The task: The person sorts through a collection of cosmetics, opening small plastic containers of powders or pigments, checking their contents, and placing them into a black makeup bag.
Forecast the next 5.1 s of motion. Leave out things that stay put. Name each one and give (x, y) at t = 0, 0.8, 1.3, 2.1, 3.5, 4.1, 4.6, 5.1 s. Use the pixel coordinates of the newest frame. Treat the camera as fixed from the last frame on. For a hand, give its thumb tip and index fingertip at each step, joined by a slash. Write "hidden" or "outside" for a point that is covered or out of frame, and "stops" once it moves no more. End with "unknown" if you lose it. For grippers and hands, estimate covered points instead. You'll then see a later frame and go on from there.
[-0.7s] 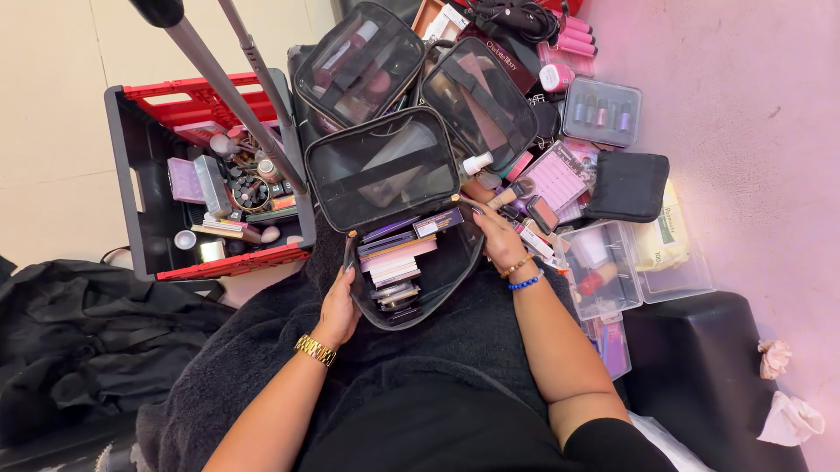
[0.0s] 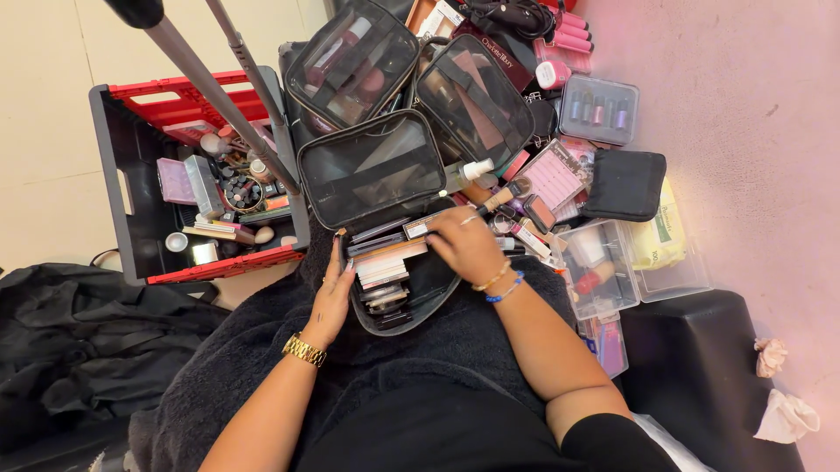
right hand: (436, 232)/(441, 218) (414, 242)/(410, 216) (412, 243)/(404, 220) (429, 223)/(419, 216) (408, 301)/(400, 285) (423, 273)/(417, 256) (476, 188)/(487, 172) (492, 189)/(496, 177)

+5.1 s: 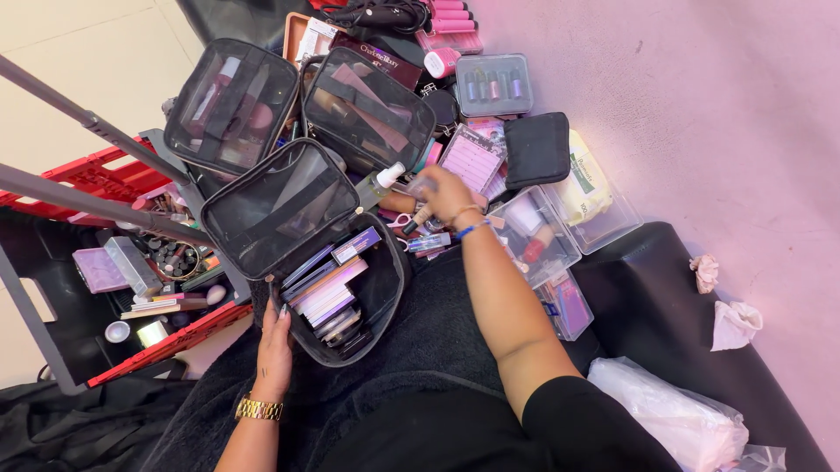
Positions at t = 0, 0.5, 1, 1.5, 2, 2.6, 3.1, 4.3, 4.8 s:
small clear plastic container: (421, 187) (497, 183) (520, 236) (515, 229) (523, 216) hidden hidden hidden hidden
right hand: (421, 189)/(422, 176) (506, 185)/(510, 165) (515, 245)/(515, 234) (513, 239)/(514, 222) (518, 216)/(516, 204) (471, 210)/(476, 185) (461, 187)/(463, 169) (456, 184)/(462, 167) (463, 176)/(471, 162)

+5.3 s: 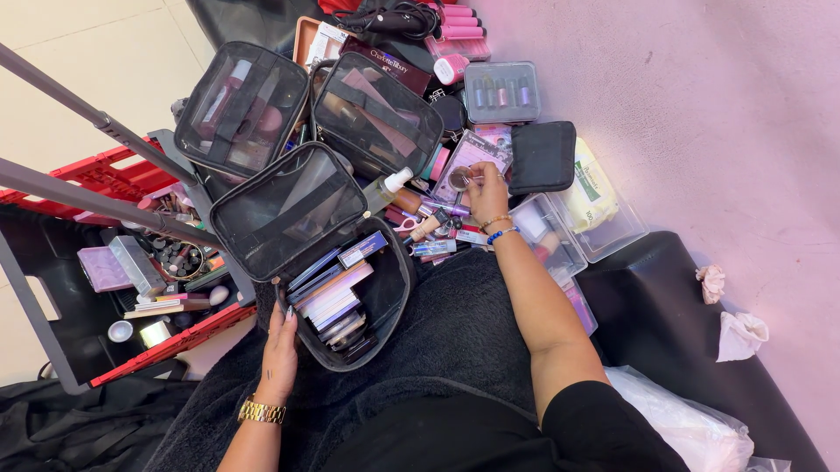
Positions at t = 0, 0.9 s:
left hand: (290, 315)/(284, 290) (283, 307)/(269, 277)
right hand: (469, 182)/(475, 169) (397, 195)/(389, 182)

